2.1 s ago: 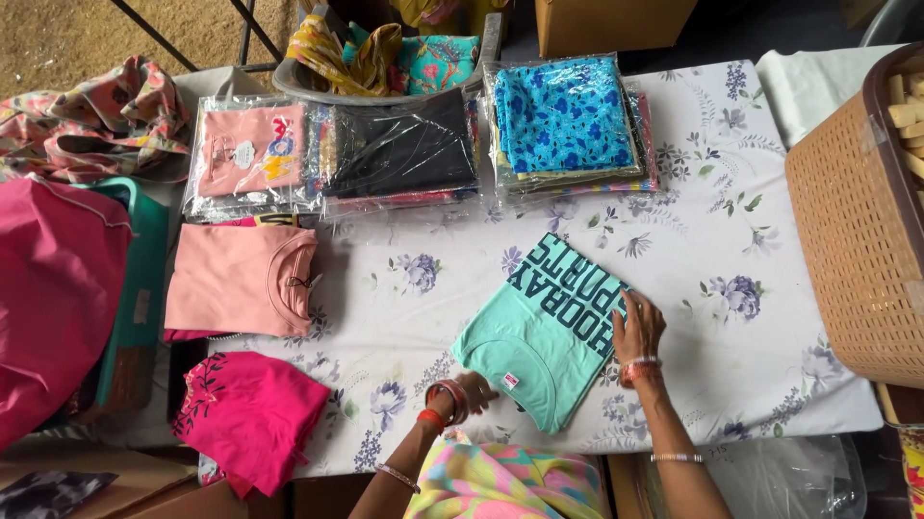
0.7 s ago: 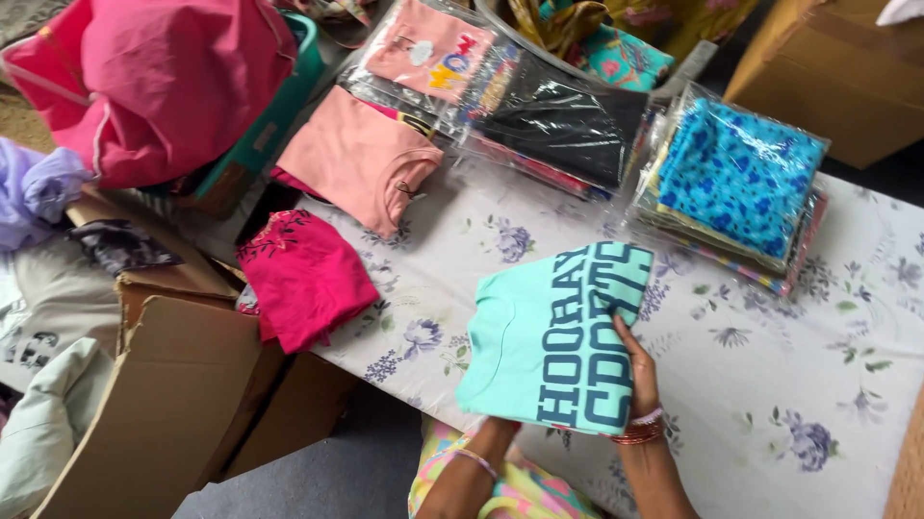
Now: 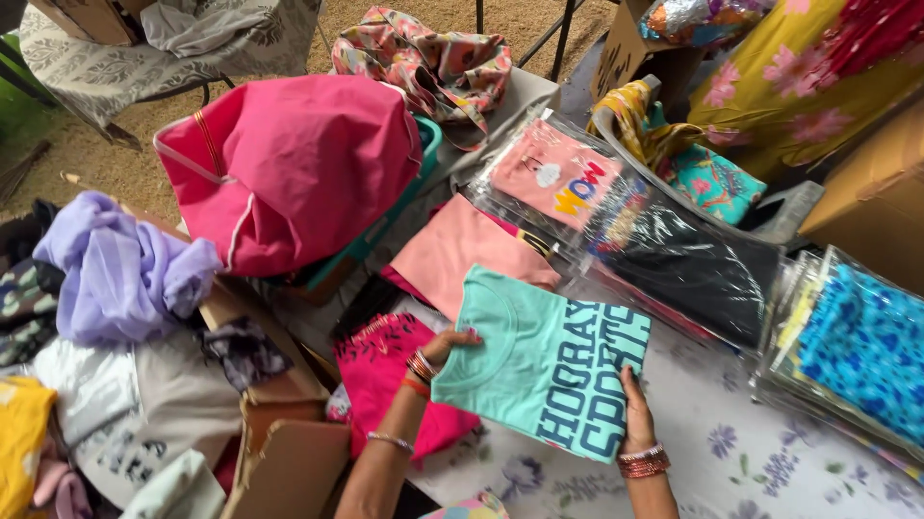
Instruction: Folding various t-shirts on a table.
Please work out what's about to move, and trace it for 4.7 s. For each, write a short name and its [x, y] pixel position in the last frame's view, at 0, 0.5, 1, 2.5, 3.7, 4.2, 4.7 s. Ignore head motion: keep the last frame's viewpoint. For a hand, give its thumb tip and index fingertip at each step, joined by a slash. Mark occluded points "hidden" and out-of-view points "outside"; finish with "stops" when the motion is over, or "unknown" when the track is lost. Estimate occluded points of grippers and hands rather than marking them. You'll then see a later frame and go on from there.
mint green HOORAY SPORTS t-shirt: [540, 360] [473, 269] [467, 258] [476, 262] stops
magenta t-shirt: [397, 386] [397, 386] [397, 386] [404, 388] [434, 387] [452, 397] outside
left hand: [475, 338]/[483, 327] [420, 246]/[419, 223] [413, 247]/[414, 220] [352, 354]/[341, 355] [410, 414]/[406, 404] unknown
right hand: [628, 367]/[601, 355] [530, 316]/[537, 314] [514, 314]/[537, 303] [466, 427]/[468, 418] [418, 412]/[421, 411] [470, 445]/[469, 453] outside

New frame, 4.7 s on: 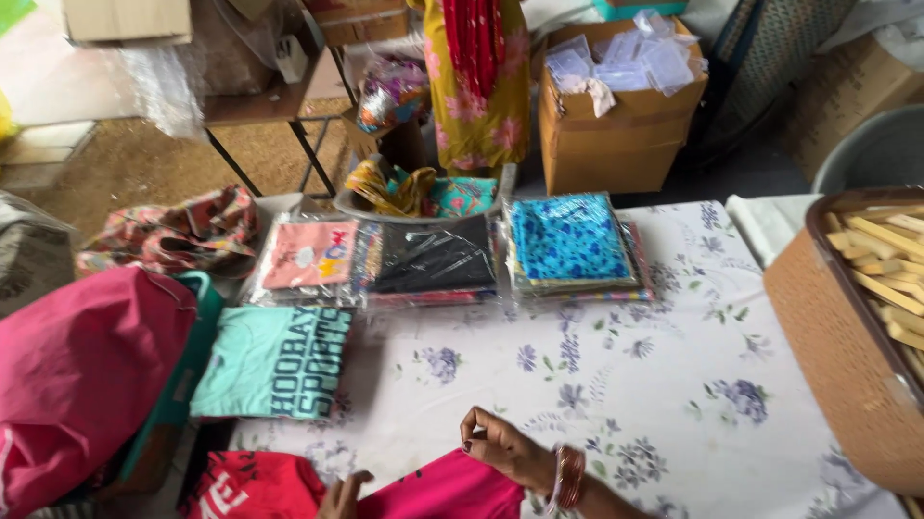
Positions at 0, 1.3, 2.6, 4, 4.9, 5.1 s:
magenta t-shirt: [445, 493] [456, 397] [513, 453] [559, 433] [538, 384] [547, 382]
left hand: outside/[353, 488] [424, 324]/[437, 306] [373, 515]/outside [421, 349]/[426, 349] [408, 328]/[395, 310] [448, 408]/[434, 382]
right hand: [472, 446]/[472, 446] [422, 484]/[427, 444] [663, 445]/[655, 431] [707, 367]/[711, 363] [625, 313]/[635, 289] [630, 395]/[655, 368]

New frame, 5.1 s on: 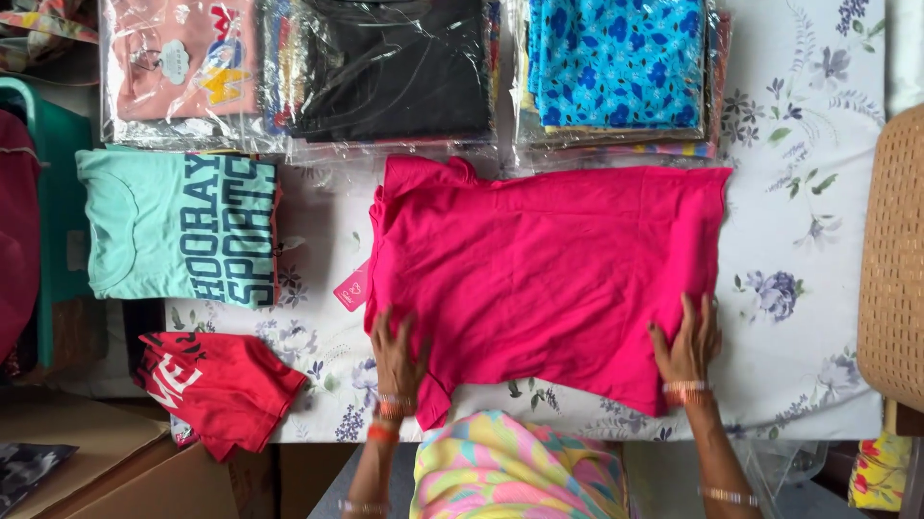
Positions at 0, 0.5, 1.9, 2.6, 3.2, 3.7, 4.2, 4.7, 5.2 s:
magenta t-shirt: [546, 281] [535, 285] [557, 323] [562, 321] [533, 277] stops
left hand: [429, 339]/[410, 312] [439, 421]/[427, 371] [462, 414]/[446, 390] [414, 410]/[387, 383] [457, 358]/[434, 326] [427, 332]/[405, 305] [429, 247]/[405, 219] [513, 266]/[496, 229] [420, 223]/[403, 239]
right hand: [648, 326]/[687, 295] [633, 414]/[664, 383] [717, 408]/[714, 384] [667, 347]/[701, 326] [569, 330]/[579, 293] [586, 301]/[598, 265] [648, 230]/[676, 197] [556, 266]/[564, 227] [641, 191]/[666, 165]

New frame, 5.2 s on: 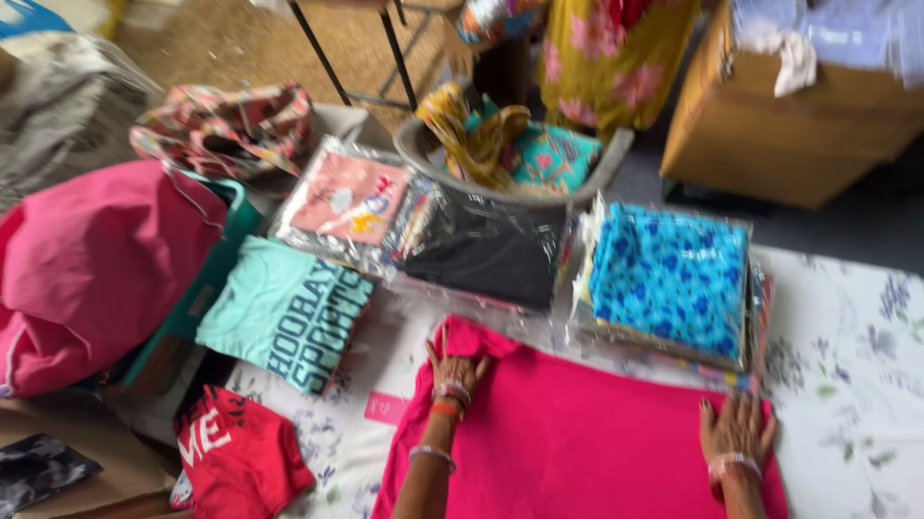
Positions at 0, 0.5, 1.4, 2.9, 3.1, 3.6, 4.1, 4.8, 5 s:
magenta t-shirt: [577, 447] [577, 447] [577, 476] [582, 472] [589, 482] stops
left hand: [488, 358]/[468, 367] [518, 418]/[512, 381] [445, 341]/[433, 340] [424, 345]/[417, 343] [424, 345]/[416, 337] [469, 361]/[467, 336] [471, 359]/[453, 324] stops
right hand: [706, 406]/[736, 390] [616, 459]/[638, 422] [700, 436]/[742, 415] [704, 436]/[746, 416] [705, 435]/[746, 416] [708, 437]/[750, 418] [710, 438]/[752, 417] [713, 436]/[755, 416] [718, 436]/[758, 416]

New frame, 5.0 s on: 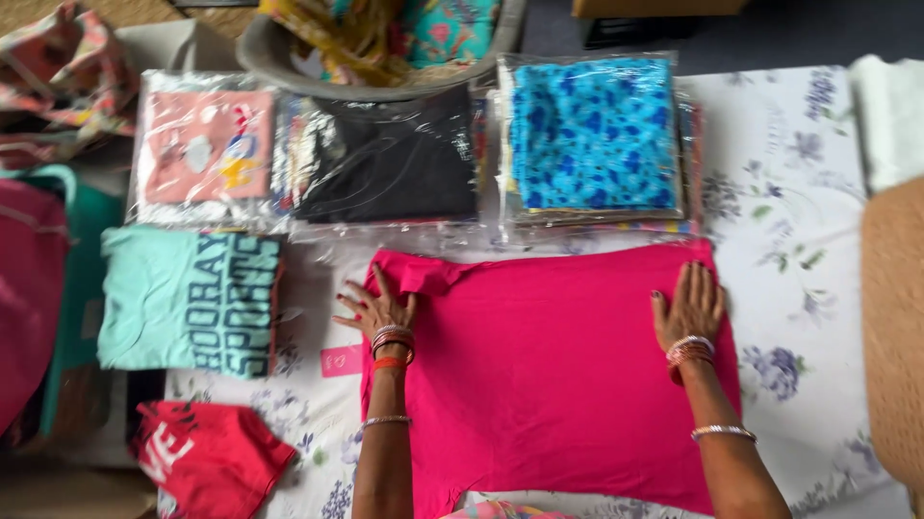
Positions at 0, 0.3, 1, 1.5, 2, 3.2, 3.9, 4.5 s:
left hand: [417, 296]/[375, 266] [416, 295]/[379, 268] [416, 291]/[380, 253] [381, 404]/[350, 387] [368, 440]/[355, 444] [385, 436]/[369, 414] [389, 424]/[365, 399] [469, 407]/[447, 374]
right hand: [659, 292]/[692, 262] [610, 305]/[631, 271] [666, 268]/[710, 249] [708, 379]/[754, 360] [714, 385]/[762, 367] [689, 396]/[735, 380] [724, 460]/[767, 437] [588, 423]/[602, 382]

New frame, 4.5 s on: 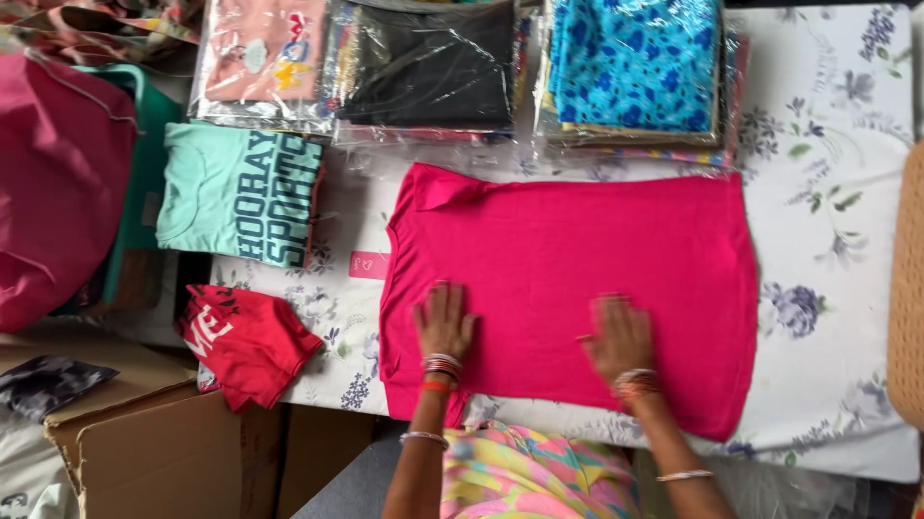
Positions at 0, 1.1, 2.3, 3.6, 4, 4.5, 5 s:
left hand: [474, 315]/[456, 284] [426, 210]/[405, 192] [446, 269]/[429, 240] [485, 359]/[480, 324] [401, 363]/[367, 343] [408, 406]/[395, 405] [397, 381]/[395, 361]
right hand: [586, 336]/[604, 299] [714, 209]/[755, 180] [686, 288]/[727, 272] [645, 383]/[676, 352] [702, 409]/[748, 389] [653, 445]/[678, 405] [630, 445]/[657, 403]

